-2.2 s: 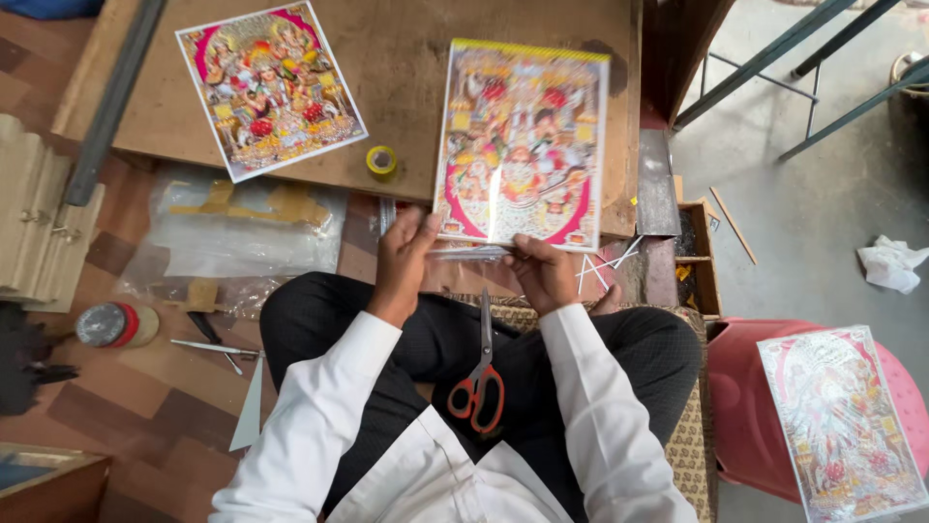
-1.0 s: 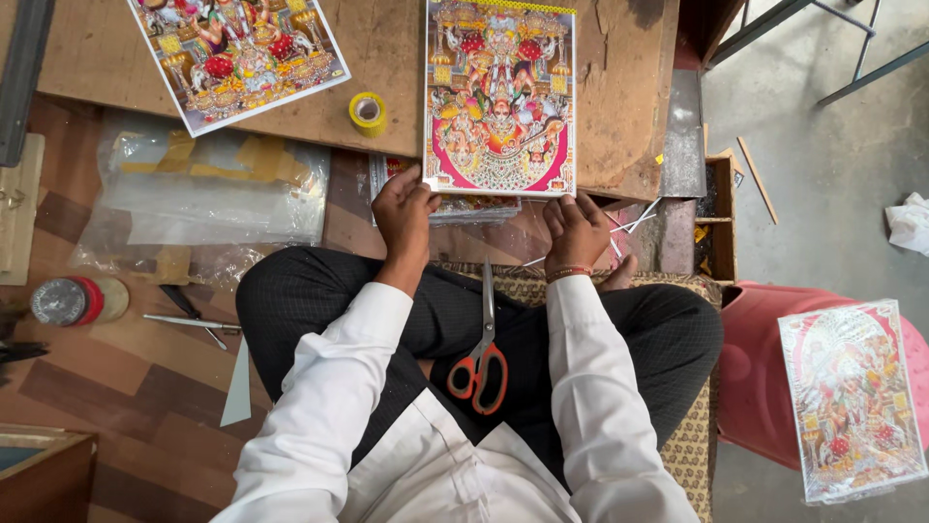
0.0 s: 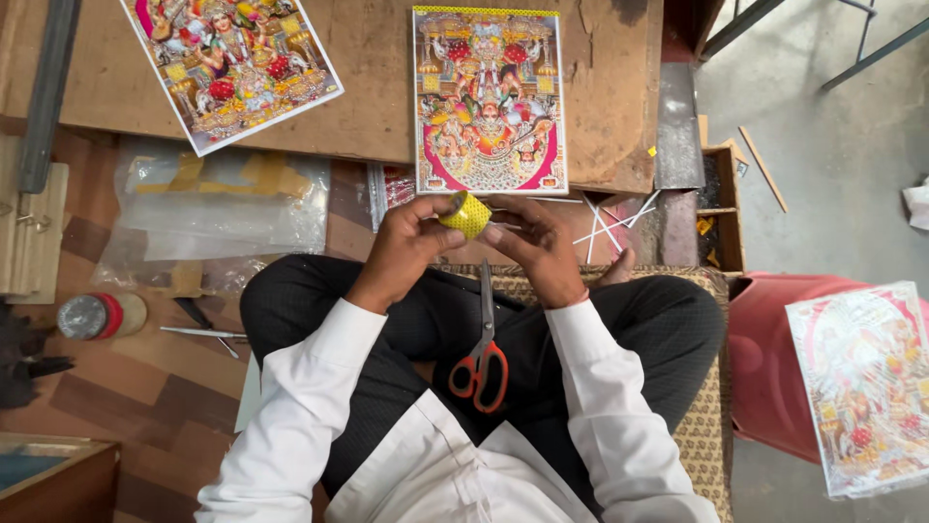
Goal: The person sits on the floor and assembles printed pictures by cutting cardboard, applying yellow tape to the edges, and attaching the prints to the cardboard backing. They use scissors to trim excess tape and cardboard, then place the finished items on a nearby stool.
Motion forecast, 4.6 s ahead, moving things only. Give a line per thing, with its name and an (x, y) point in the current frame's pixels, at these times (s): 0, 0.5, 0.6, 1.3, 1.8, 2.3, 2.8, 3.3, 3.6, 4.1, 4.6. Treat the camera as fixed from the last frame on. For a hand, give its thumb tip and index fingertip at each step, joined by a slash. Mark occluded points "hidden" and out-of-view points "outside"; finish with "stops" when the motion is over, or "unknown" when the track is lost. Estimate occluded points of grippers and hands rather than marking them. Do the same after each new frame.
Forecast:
yellow tape roll: (466, 215) (466, 243) (470, 237) (387, 205) (385, 196) (387, 194) (391, 193) (390, 192) (393, 193) (399, 206) (403, 205)
left hand: (458, 238)/(461, 214) (480, 256)/(478, 247) (488, 253)/(475, 252) (419, 210)/(396, 204) (416, 198)/(407, 191) (416, 197)/(407, 190) (418, 191)/(410, 190) (417, 192)/(410, 189) (419, 192)/(410, 191) (419, 193)/(418, 191) (421, 193)/(420, 191)
right hand: (497, 238)/(495, 208) (489, 246)/(487, 247) (494, 233)/(494, 235) (573, 202)/(574, 211) (571, 194)/(570, 203) (572, 195)/(571, 204) (571, 192)/(572, 200) (569, 193)/(571, 201) (570, 193)/(573, 202) (574, 189)/(575, 187) (444, 238)/(446, 192)

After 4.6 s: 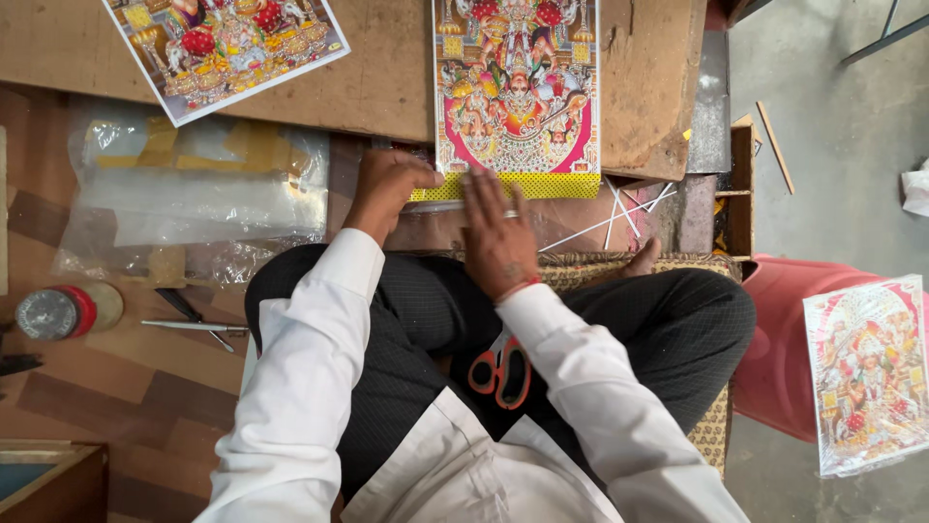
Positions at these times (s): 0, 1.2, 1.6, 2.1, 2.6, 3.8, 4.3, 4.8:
deity picture on cardboard with yellow taped edges: (517, 81) (529, 82) (531, 83) (532, 79) (532, 76) (531, 75) (531, 80) (636, 84)
yellow tape roll: (415, 190) hidden hidden hidden hidden hidden hidden (370, 80)
orange-handled scissors: (504, 346) (511, 335) (513, 353) (499, 304) (488, 282) (501, 353) (501, 363) (501, 363)
left hand: (436, 177)/(433, 174) (464, 184)/(454, 154) (461, 184)/(473, 155) (457, 185)/(472, 155) (460, 184)/(476, 153) (454, 186)/(474, 155) (402, 91)/(385, 10) (509, 108)/(492, 75)
right hand: (462, 228)/(466, 179) (485, 387)/(505, 367) (512, 391)/(532, 370) (506, 317)/(485, 317) (484, 303)/(477, 276) (493, 378)/(509, 342) (513, 198)/(497, 192) (652, 173)/(663, 169)

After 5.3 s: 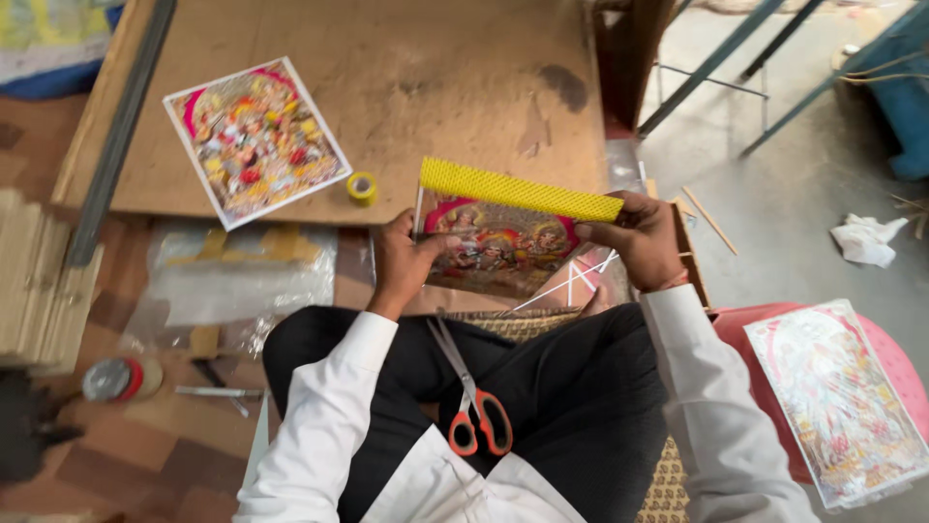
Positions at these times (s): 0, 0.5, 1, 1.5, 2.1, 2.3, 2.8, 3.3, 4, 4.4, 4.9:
deity picture on cardboard with yellow taped edges: (508, 230) (475, 247) (477, 251) (471, 264) (455, 263) (463, 263) (490, 264) (473, 268) (465, 293) (474, 301) (471, 287)
left hand: (458, 237)/(439, 215) (410, 212)/(406, 204) (406, 206)/(406, 220) (404, 238)/(400, 235) (406, 232)/(402, 242) (408, 234)/(405, 244) (404, 233)/(402, 244) (402, 236)/(401, 245) (391, 269)/(391, 269) (454, 303)/(459, 280) (435, 277)/(440, 271)
right hand: (583, 229)/(586, 211) (548, 231)/(547, 223) (552, 226)/(554, 229) (547, 248)/(560, 264) (463, 256)/(477, 239) (460, 243)/(472, 248) (438, 279)/(421, 247) (518, 277)/(508, 256) (497, 296)/(491, 282) (502, 307)/(488, 287) (506, 294)/(498, 273)

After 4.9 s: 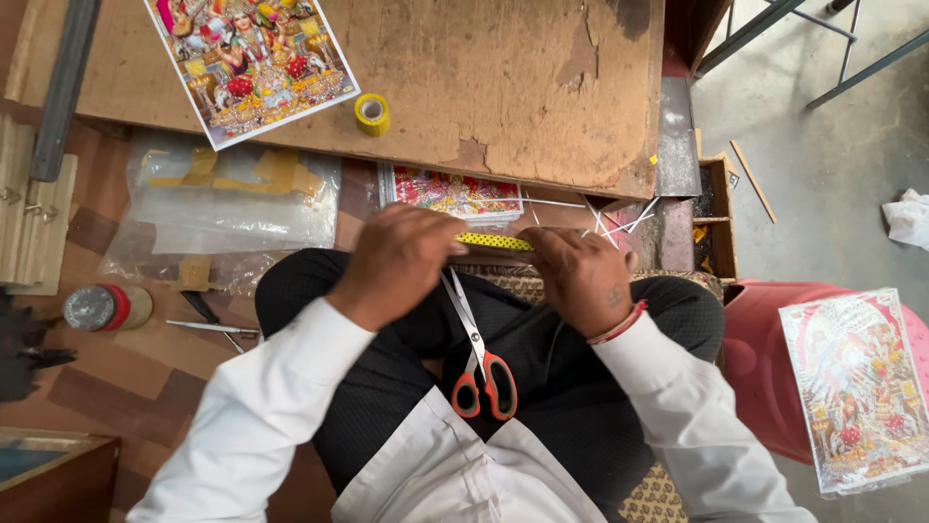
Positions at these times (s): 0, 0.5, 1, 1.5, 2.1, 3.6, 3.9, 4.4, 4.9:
deity picture on cardboard with yellow taped edges: (493, 244) (494, 258) (519, 202) (494, 133) (485, 118) (478, 123) (485, 118) (494, 109) (501, 103)
left hand: (457, 234)/(463, 227) (406, 246)/(394, 223) (444, 285)/(478, 266) (469, 208)/(468, 199) (471, 187)/(463, 182) (447, 196)/(447, 197) (454, 191)/(453, 193) (457, 184)/(459, 190) (495, 187)/(495, 185)
right hand: (534, 259)/(529, 234) (565, 278)/(562, 259) (586, 297)/(573, 287) (531, 266)/(557, 221) (496, 307)/(502, 284) (708, 243)/(711, 244) (712, 246)/(724, 240) (745, 195)/(764, 190) (536, 192)/(532, 178)

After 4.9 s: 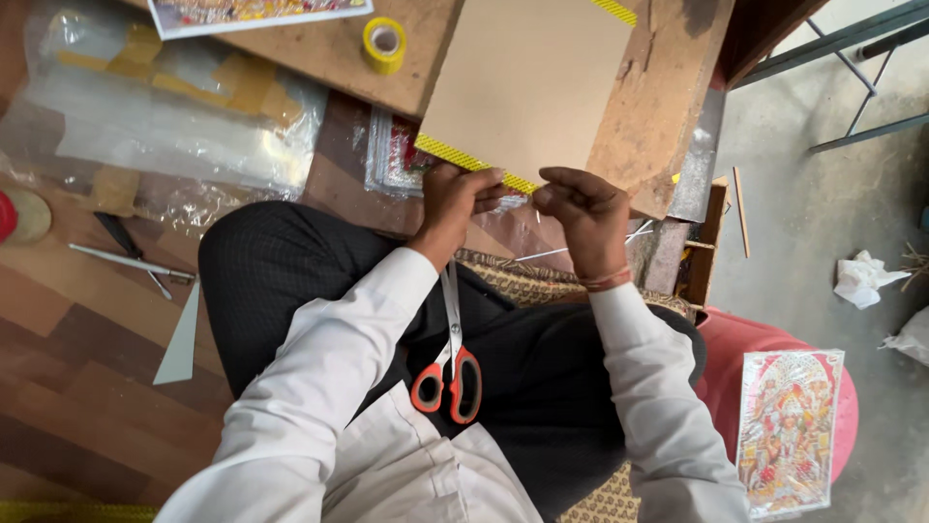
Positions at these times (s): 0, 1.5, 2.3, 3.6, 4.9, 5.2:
small metal hanging hook: (536, 208) (503, 177) (508, 171) hidden hidden (504, 172)
left hand: (498, 170)/(498, 166) (497, 161)/(499, 171) (487, 152)/(492, 164) (492, 158)/(495, 156) (486, 157)/(485, 167) (460, 141)/(472, 161)
right hand: (545, 191)/(544, 174) (519, 176)/(518, 175) (516, 173)/(517, 168) (552, 148)/(553, 145) (511, 230)/(547, 172) (523, 216)/(559, 174)

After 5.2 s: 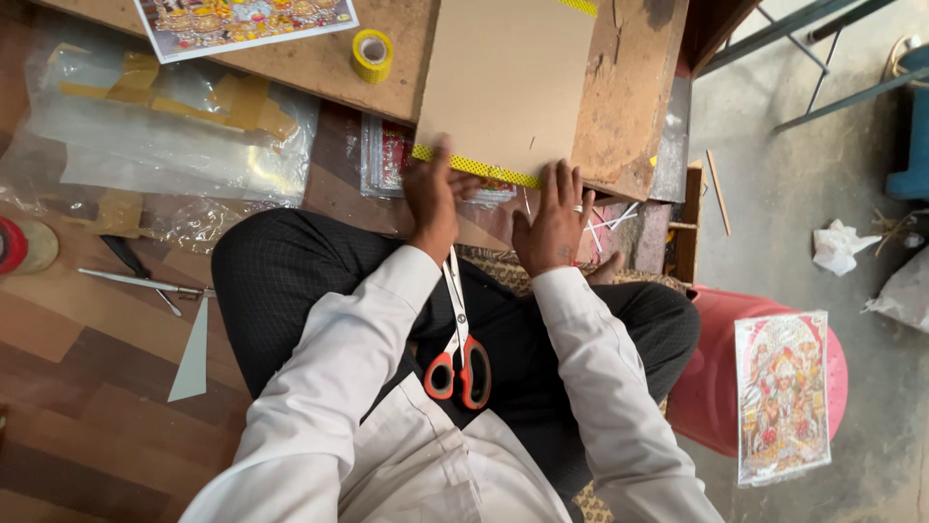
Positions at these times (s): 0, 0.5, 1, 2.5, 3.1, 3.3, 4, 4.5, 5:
left hand: (451, 143)/(464, 161) (473, 152)/(480, 161) (480, 159)/(492, 167) (488, 175)/(503, 172) (502, 160)/(497, 155) (498, 154)/(491, 151) (463, 139)/(452, 130) (461, 154)/(449, 132) (509, 181)/(513, 172)
right hand: (517, 209)/(547, 166) (495, 203)/(495, 174) (508, 204)/(515, 170) (514, 179)/(502, 179) (493, 192)/(488, 192) (516, 184)/(502, 185) (526, 168)/(504, 174) (544, 180)/(525, 186) (536, 126)/(551, 132)

